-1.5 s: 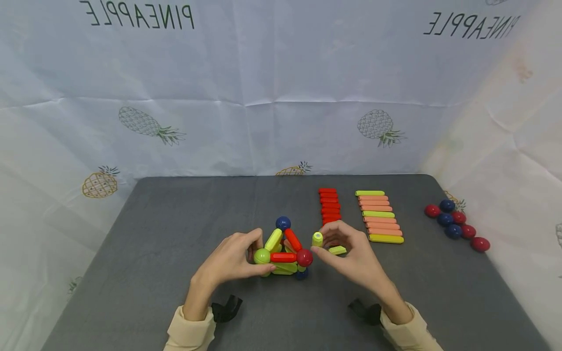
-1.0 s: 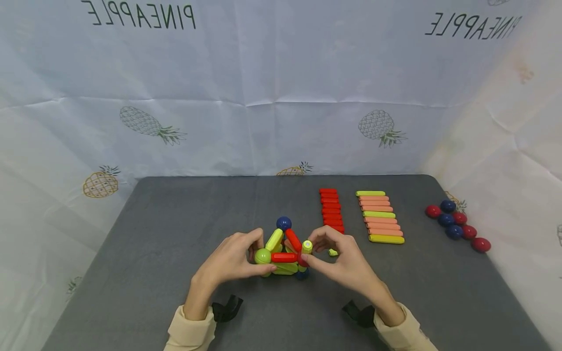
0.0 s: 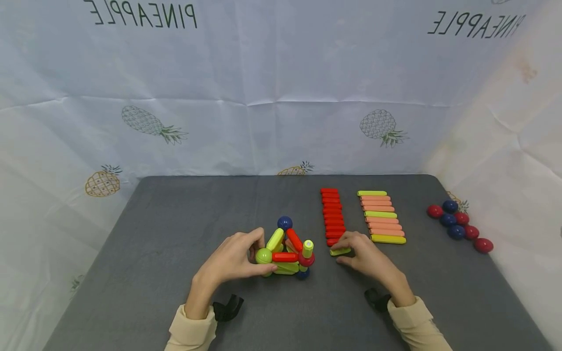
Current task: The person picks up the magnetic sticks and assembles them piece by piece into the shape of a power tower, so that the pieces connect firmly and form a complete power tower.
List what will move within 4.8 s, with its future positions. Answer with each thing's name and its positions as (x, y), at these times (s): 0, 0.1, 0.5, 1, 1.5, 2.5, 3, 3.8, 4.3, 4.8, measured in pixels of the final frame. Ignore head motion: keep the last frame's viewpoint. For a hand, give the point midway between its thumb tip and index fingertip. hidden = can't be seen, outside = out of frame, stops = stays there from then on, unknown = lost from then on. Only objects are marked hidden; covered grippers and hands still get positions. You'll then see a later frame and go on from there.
short lime green stick: (341, 251) (341, 251) (339, 251) (293, 209) (283, 213) (292, 212) stops
short red stick: (333, 243) (333, 243) (333, 243) (333, 243) (333, 243) (333, 243) (340, 245) (273, 239) (271, 245) (270, 245)
right hand: (335, 260) (335, 260) (333, 256) (293, 216) (281, 217) (314, 228) (335, 248) (268, 246) (267, 252) (268, 253)

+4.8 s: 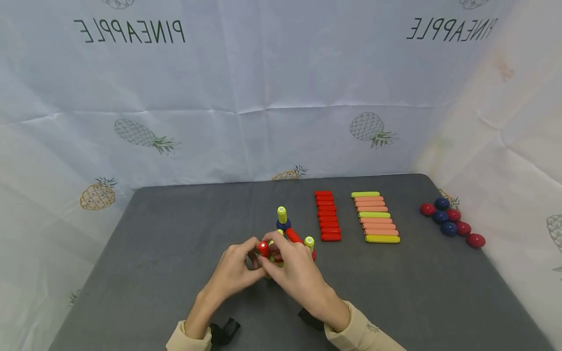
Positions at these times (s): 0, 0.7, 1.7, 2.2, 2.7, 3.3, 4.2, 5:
dark blue magnetic ball: (449, 229) (449, 229) (449, 229) (449, 223) (446, 227) (405, 196) (309, 233) (309, 234)
right hand: (260, 257) (274, 236) (347, 197) (446, 219) (443, 229) (407, 196) (306, 239) (334, 231)

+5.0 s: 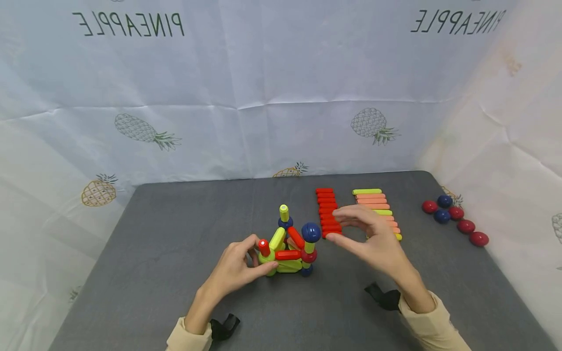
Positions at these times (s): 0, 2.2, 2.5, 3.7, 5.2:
red magnetic ball: (479, 239) hidden (454, 228) (286, 199) (283, 199)
left hand: (268, 264) (267, 264) (268, 264) (268, 226) (251, 241)

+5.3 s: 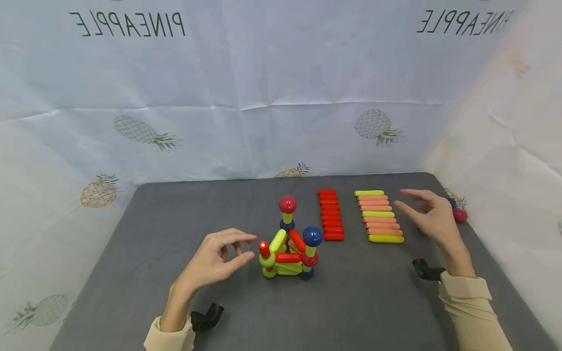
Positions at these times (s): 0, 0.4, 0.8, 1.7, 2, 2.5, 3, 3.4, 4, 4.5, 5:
red magnetic ball: hidden (426, 227) (427, 218) (334, 197) (282, 220) (258, 240) stops
left hand: (253, 250) (262, 265) stops
right hand: (401, 200) (420, 227) (424, 216) (333, 204) (277, 227) (250, 247) (250, 248) (251, 248) (330, 222) (381, 246) (382, 248)

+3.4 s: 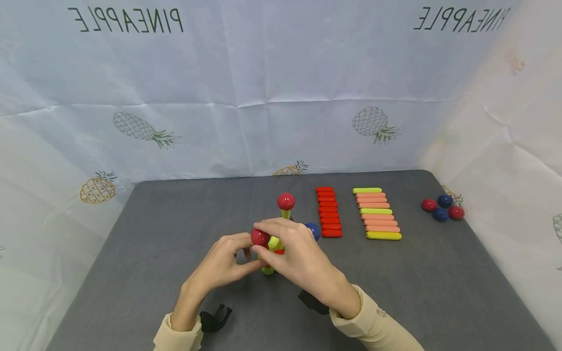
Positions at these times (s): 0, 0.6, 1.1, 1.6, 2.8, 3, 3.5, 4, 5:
long yellow stick: (384, 235) (384, 235) (382, 236) (383, 239) (303, 223) (289, 230) (281, 241) (285, 245) (287, 246)
left hand: (266, 261) (265, 263) (265, 263) (265, 263) (257, 250) (254, 244) (259, 242) stops
right hand: (251, 244) (329, 218) (379, 242) (380, 244) (300, 226) (287, 234) (277, 247) (278, 249) (314, 218)

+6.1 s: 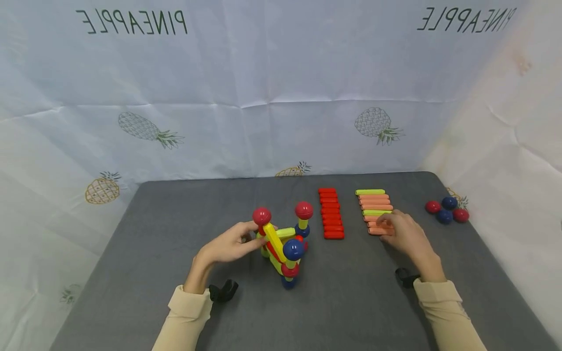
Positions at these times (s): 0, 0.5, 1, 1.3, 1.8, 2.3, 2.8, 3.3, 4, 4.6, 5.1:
short lime green stick: (291, 264) (282, 252) (283, 251) (279, 251) (267, 251) (267, 251) (267, 243) stops
short lime green stick: (303, 224) (311, 222) (311, 222) (310, 224) (309, 232) (308, 240) stops
short red stick: (262, 230) (270, 211) (271, 211) hidden hidden hidden (289, 207) stops
dark blue magnetic ball: (293, 250) (284, 238) (285, 238) (281, 237) (267, 237) (266, 237) (265, 229) stops
red magnetic ball: (304, 211) (312, 209) (312, 209) (312, 210) (311, 226) (309, 227) hidden hidden hidden (307, 230) (309, 230)
red magnetic ball: (262, 216) (273, 199) (272, 198) (273, 198) (281, 198) (280, 197) (287, 195) stops
long yellow stick: (276, 243) (275, 220) (276, 219) (275, 218) (275, 218) (275, 217) (279, 212) stops
long salmon pink stick: (380, 231) (379, 233) (363, 202) (339, 206) (294, 224) (288, 230) (284, 235) (285, 234) (283, 236) (286, 236) (287, 238)
left hand: (270, 240) (267, 223) (278, 249) (281, 254) (269, 258) (270, 257) (269, 251) (269, 248) (263, 230) (268, 234) (271, 250)
right hand: (383, 236) (378, 237) (362, 210) (338, 213) (292, 228) (283, 236) (279, 241) (279, 236) (277, 240) (285, 237) (346, 223)

